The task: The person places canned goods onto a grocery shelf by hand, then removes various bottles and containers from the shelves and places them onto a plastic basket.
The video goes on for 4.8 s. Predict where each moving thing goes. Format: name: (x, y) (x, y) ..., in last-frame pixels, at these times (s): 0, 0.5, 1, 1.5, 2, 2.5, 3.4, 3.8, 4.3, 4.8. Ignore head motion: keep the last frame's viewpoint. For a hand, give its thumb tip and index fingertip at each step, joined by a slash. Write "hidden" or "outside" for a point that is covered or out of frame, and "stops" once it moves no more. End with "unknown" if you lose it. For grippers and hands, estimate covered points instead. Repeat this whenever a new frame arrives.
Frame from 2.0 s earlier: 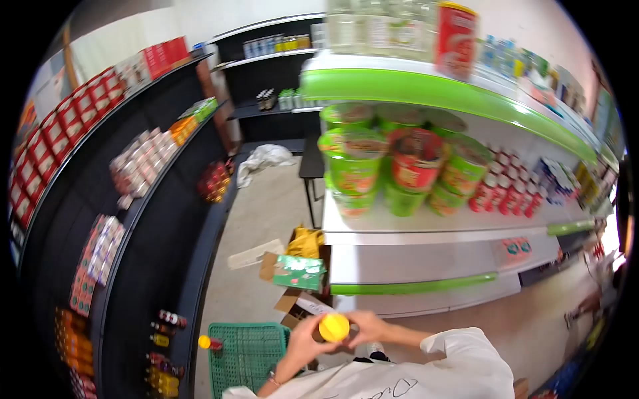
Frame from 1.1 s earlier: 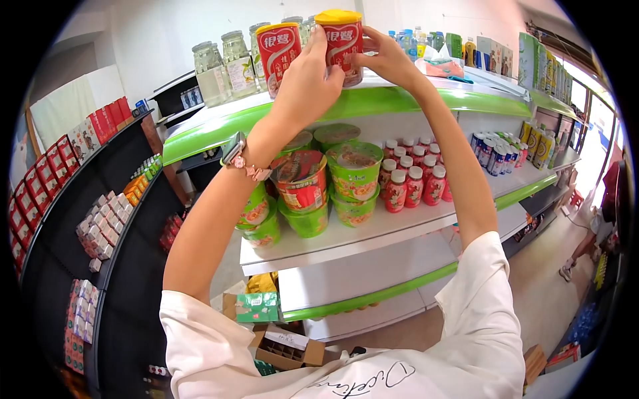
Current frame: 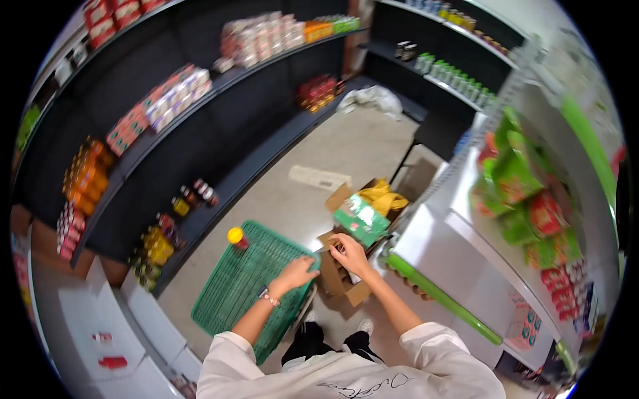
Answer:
red can with yellow lid: (239, 238) (228, 232) (262, 304) (436, 330) hidden hidden hidden hidden hidden hidden
left hand: (316, 271)/(314, 255) (238, 240)/(225, 226) (280, 315)/(264, 303) (412, 338)/(428, 304) unknown
right hand: (332, 248)/(332, 240) (250, 253)/(247, 238) (276, 323)/(278, 300) (402, 326)/(441, 309) unknown

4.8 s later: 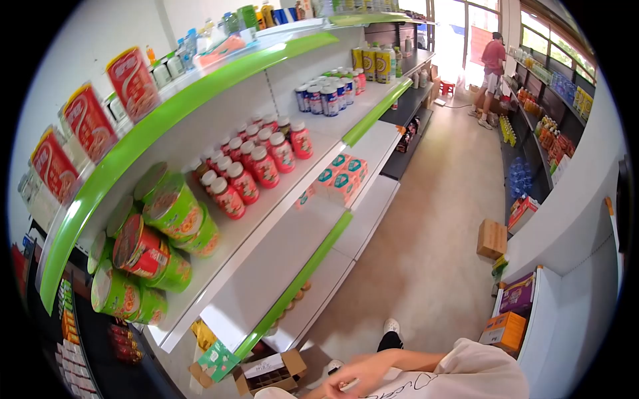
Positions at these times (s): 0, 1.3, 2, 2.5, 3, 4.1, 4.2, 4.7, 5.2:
pink drink bottle with white cap: (302, 142) (302, 142) (300, 138) (322, 152) (406, 229) outside outside outside hidden
left hand: (369, 367)/(368, 367) (376, 178)/(379, 168) (316, 151)/(297, 142) (338, 152)/(317, 148) (420, 209)/(431, 233) outside outside unknown
right hand: outside (417, 165)/(415, 164) (309, 135)/(304, 117) (330, 149)/(311, 143) (438, 206)/(418, 227) outside outside unknown

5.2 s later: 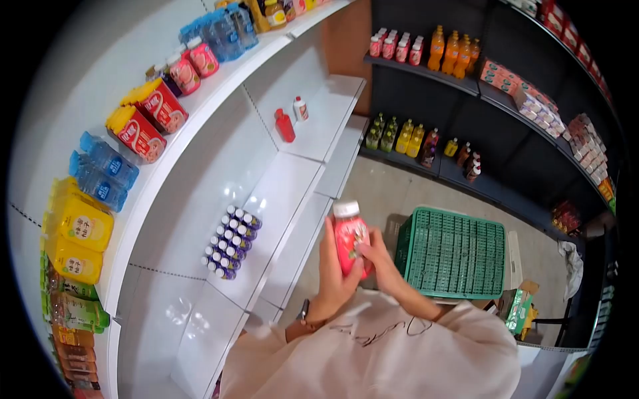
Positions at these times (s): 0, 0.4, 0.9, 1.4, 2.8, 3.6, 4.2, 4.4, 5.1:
pink drink bottle with white cap: (351, 239) (296, 167) (199, 69) (192, 70) hidden hidden hidden hidden hidden
left hand: (357, 257)/(324, 222) (300, 180)/(268, 156) (220, 89)/(195, 69) (210, 84)/(191, 71) (343, 347)/(328, 360) outside outside outside unknown
right hand: (360, 244)/(358, 236) (300, 173)/(300, 150) (206, 75)/(206, 51) (201, 74)/(196, 57) (284, 396)/outside outside outside outside unknown

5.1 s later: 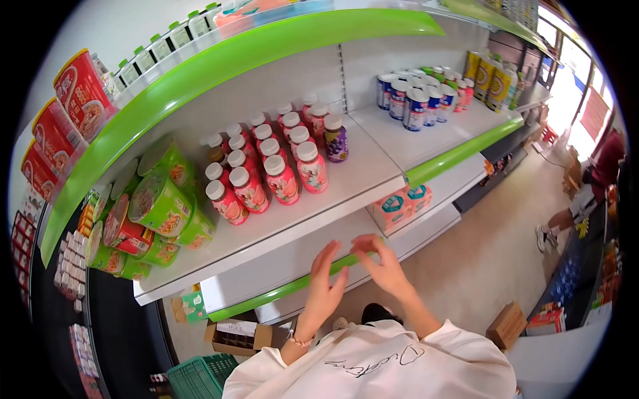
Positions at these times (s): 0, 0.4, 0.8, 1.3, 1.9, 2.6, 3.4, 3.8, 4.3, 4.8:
pink drink bottle with white cap: (312, 168) (311, 165) (323, 169) (320, 334) outside outside hidden hidden hidden hidden
left hand: (347, 271)/(339, 245) (326, 196)/(299, 175) (340, 209)/(312, 185) (348, 338)/(304, 344) outside outside unknown
right hand: (358, 254)/(355, 240) (323, 182)/(324, 152) (324, 192)/(320, 161) (339, 345)/(304, 328) outside outside unknown

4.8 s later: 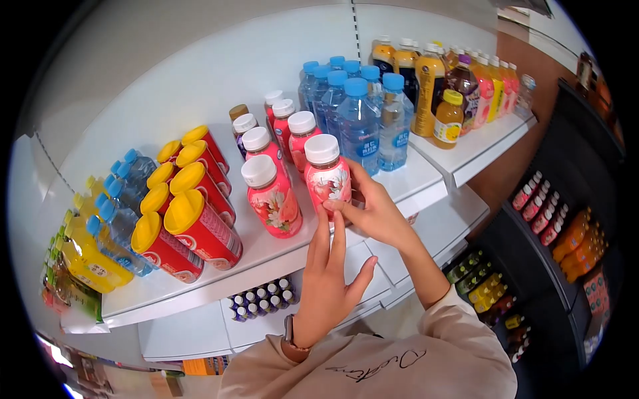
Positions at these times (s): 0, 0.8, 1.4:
left hand: (370, 260)/(336, 210) (387, 292)/(396, 271) outside
right hand: (326, 205)/(333, 158) (393, 275)/(401, 264) outside

